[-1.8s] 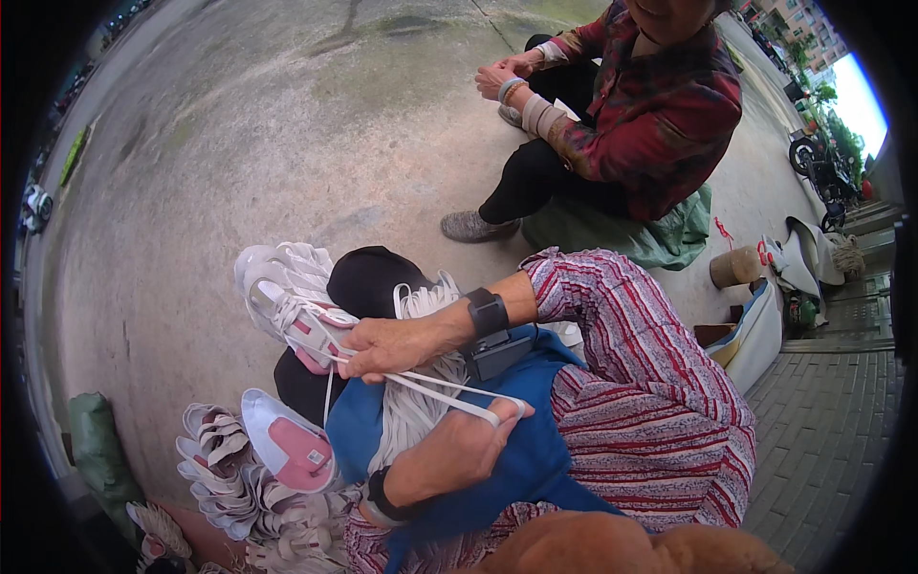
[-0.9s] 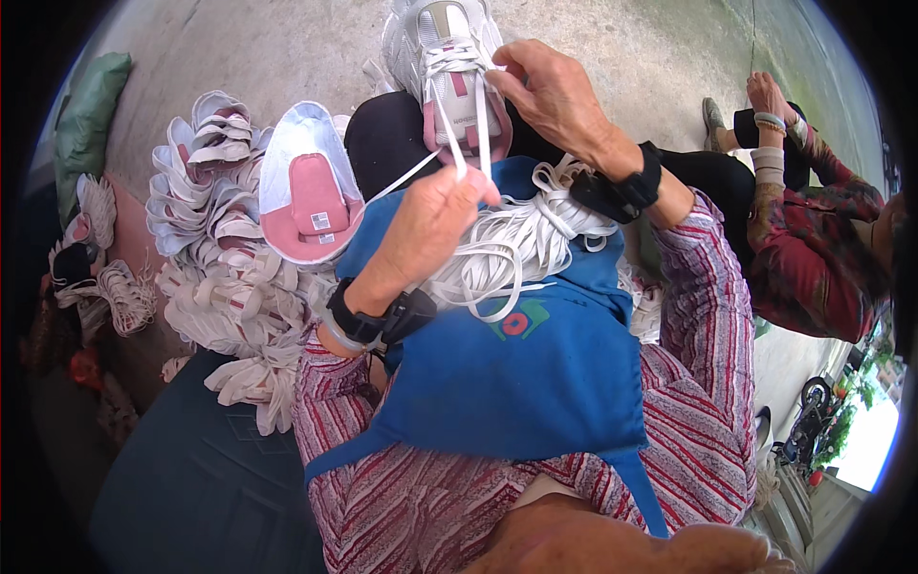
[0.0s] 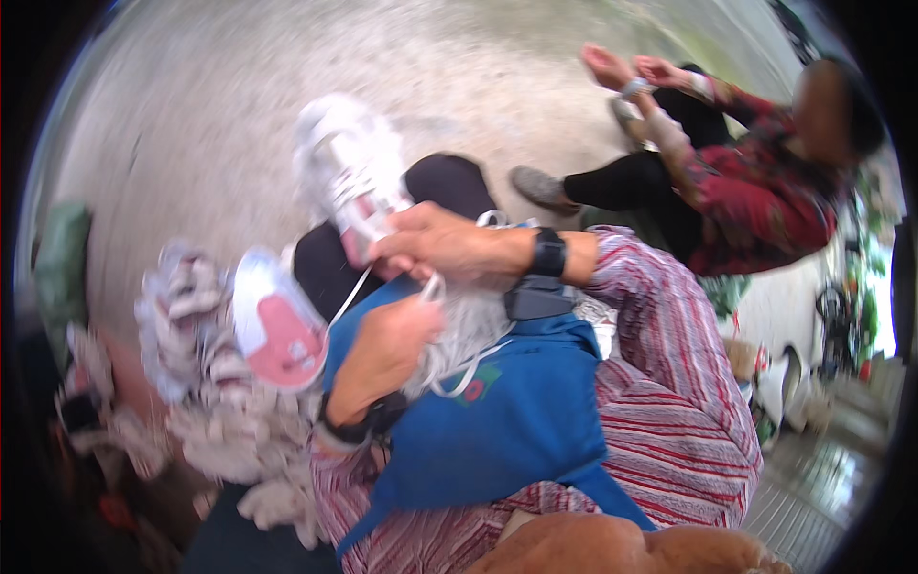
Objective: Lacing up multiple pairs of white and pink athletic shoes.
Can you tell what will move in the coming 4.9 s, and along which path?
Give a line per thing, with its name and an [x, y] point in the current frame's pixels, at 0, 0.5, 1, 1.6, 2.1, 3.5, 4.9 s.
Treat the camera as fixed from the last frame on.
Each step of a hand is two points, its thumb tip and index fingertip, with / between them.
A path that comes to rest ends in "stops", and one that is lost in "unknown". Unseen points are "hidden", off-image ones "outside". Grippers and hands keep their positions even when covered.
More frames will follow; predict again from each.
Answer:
white and pink shoe upper: [359, 198] [351, 203] [338, 214] [363, 210] [361, 195] [366, 203] [366, 203]
white shoelace: [390, 244] [362, 221] [345, 227] [362, 222] [400, 239] [370, 200] [364, 203]
left hand: [418, 317]/[419, 315] [330, 216]/[323, 208] [313, 215]/[314, 224] [334, 249]/[355, 261] [428, 312]/[446, 332] [323, 294]/[329, 285] [344, 225]/[332, 223]
right hand: [370, 256]/[371, 268] [366, 257]/[374, 268] [383, 257]/[388, 269] [399, 287]/[406, 284] [408, 209]/[405, 230] [465, 280]/[449, 277] [475, 228]/[458, 224]

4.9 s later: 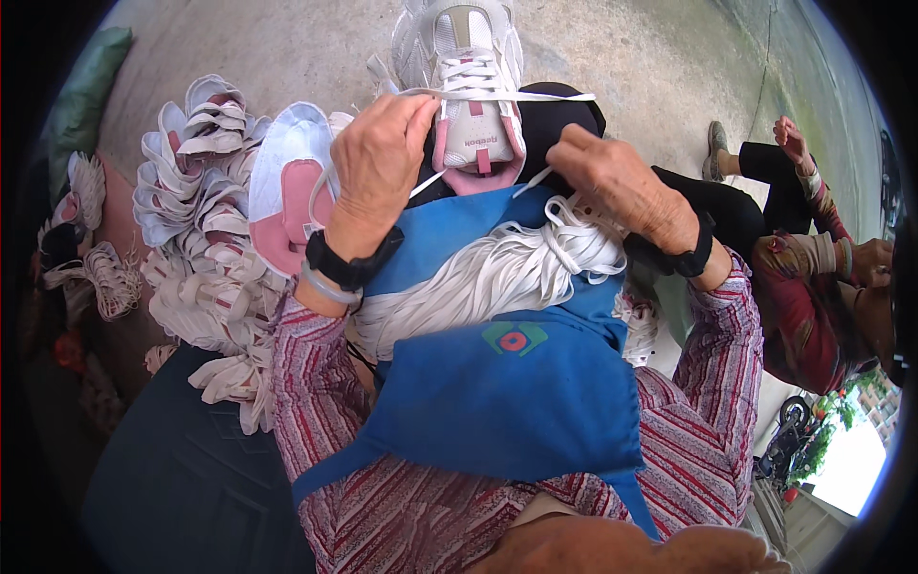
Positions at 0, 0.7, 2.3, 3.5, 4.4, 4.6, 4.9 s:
white shoelace: [473, 95] [471, 94] [458, 90] [467, 74] [465, 82] [479, 83] [478, 86]
left hand: [442, 108]/[427, 100] [431, 115]/[439, 95] [451, 143]/[459, 128] [448, 109]/[457, 96] [452, 110]/[450, 98] [459, 113]/[454, 105] [458, 104]/[450, 99]
right hand: [574, 178]/[561, 166] [546, 144]/[545, 138] [502, 97]/[515, 83] [498, 114]/[499, 95] [517, 89]/[520, 79] [546, 67]/[550, 63] [509, 127]/[507, 112]

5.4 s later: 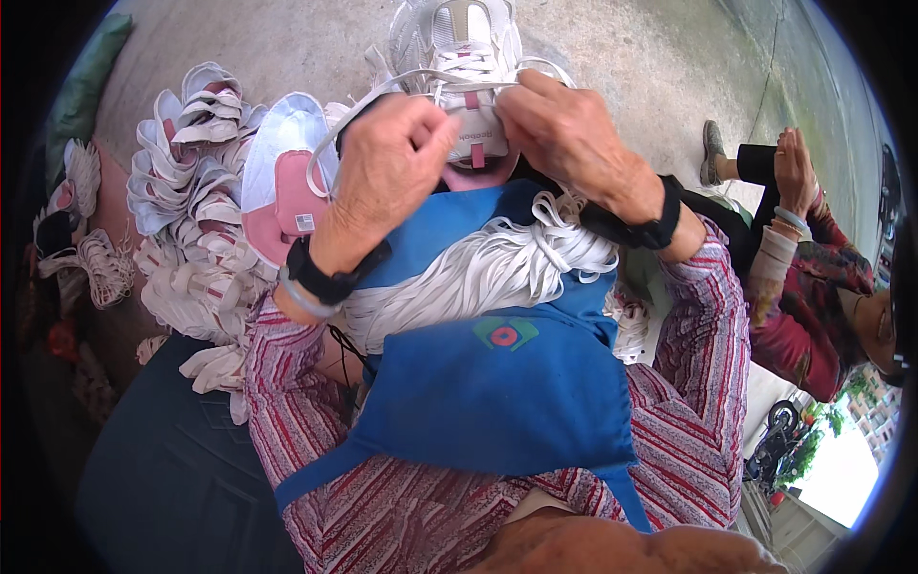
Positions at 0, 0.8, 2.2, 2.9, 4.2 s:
white and pink shoe upper: [470, 86] [465, 93] [464, 93] [467, 88] [496, 85]
white shoelace: [468, 77] [495, 114] [462, 84] [468, 76] [499, 82]
left hand: [452, 114]/[433, 113] [601, 291]/[588, 286] [454, 108]/[449, 102] [457, 97]/[444, 93] [290, 102]/[291, 147]
right hand: [510, 129]/[516, 116] [592, 154]/[570, 145] [509, 122]/[504, 101] [493, 104]/[493, 98] [436, 219]/[443, 200]

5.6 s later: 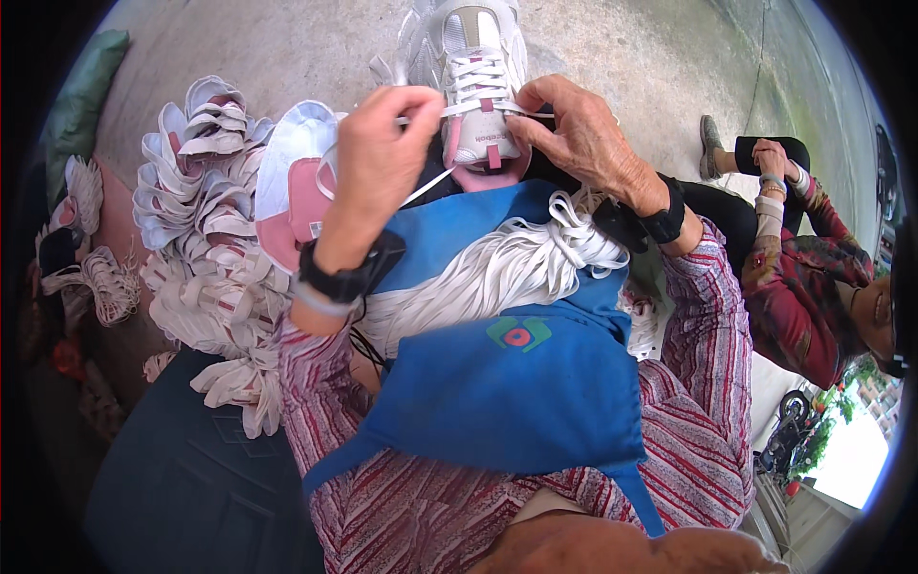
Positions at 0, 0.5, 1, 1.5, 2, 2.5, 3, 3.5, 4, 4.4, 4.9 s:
white shoelace: [478, 98] [469, 91] [472, 94] [467, 83] [479, 78] [466, 97] [462, 87] [468, 109] [477, 107] stops
left hand: [430, 106]/[427, 101] [450, 93]/[448, 83] [431, 96]/[424, 92] [454, 107]/[453, 92] [474, 83]/[473, 102] [448, 110]/[435, 127] [435, 111]/[439, 98] [412, 134]/[414, 122] [409, 142]/[409, 134] [347, 142]/[340, 121] [438, 123]/[444, 103]
right hand: [519, 122]/[527, 102] [511, 127]/[514, 119] [526, 118]/[521, 104] [499, 136]/[480, 109] [493, 139]/[478, 108] [520, 119]/[511, 99] [484, 112]/[482, 99] [526, 136]/[522, 109] [581, 135]/[571, 120] [568, 101]/[559, 87] [521, 123]/[511, 109]

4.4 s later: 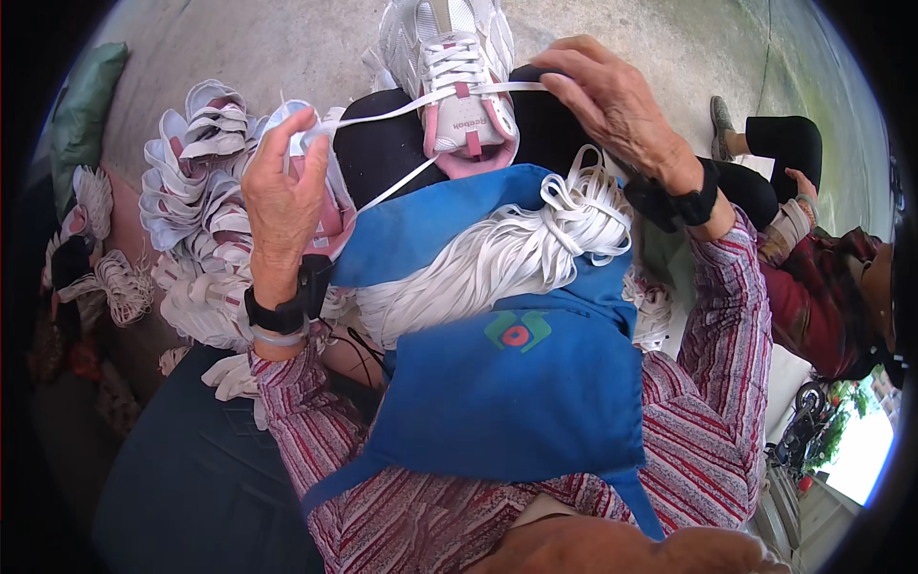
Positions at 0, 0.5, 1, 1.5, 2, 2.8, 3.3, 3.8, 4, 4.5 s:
left hand: [330, 138]/[321, 118] [418, 112]/[421, 90] [393, 104]/[390, 87] [392, 112]/[394, 76] [435, 92]/[419, 82] [428, 94]/[426, 83] [372, 140]/[384, 128] [408, 111]/[414, 90] [413, 115]/[410, 110] [358, 146]/[366, 128]
right hand: [554, 79]/[545, 65] [506, 105]/[494, 91] [563, 105]/[543, 88] [502, 117]/[483, 92] [494, 134]/[476, 94] [491, 124]/[494, 85] [495, 135]/[487, 101] [521, 106]/[514, 93] [542, 95]/[537, 83] [601, 107]/[594, 94]

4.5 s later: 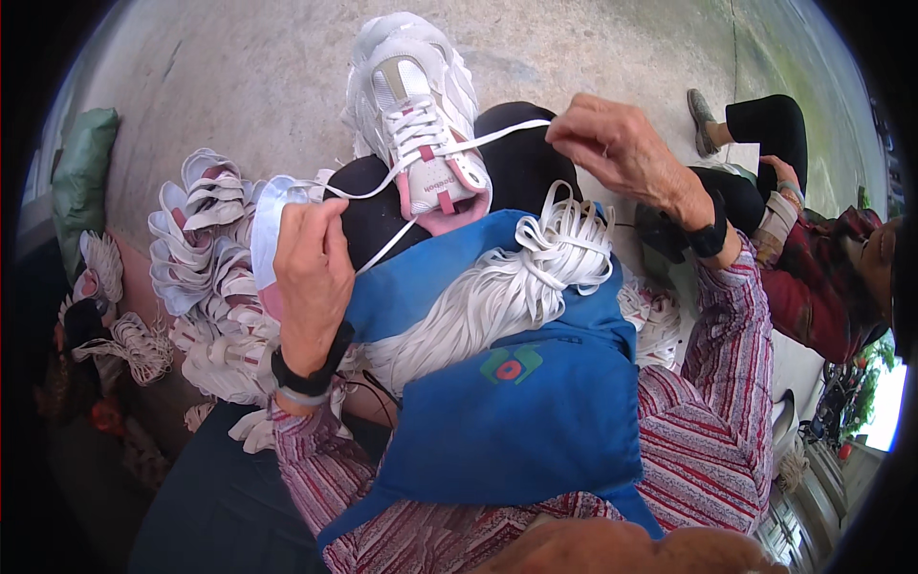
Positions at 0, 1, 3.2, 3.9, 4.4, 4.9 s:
white shoelace: [427, 149] [424, 159] [426, 147] [443, 140] [436, 147] [437, 146]
left hand: [340, 221]/[344, 204] [353, 253]/[360, 223] [393, 174]/[389, 169] [389, 157]/[392, 153] [384, 163]/[381, 162] [392, 159]/[384, 157]
right hand: [565, 143]/[556, 131] [589, 59]/[570, 101] [472, 159]/[472, 158] [584, 87]/[572, 87] [536, 185]/[532, 174] [533, 189]/[523, 176]

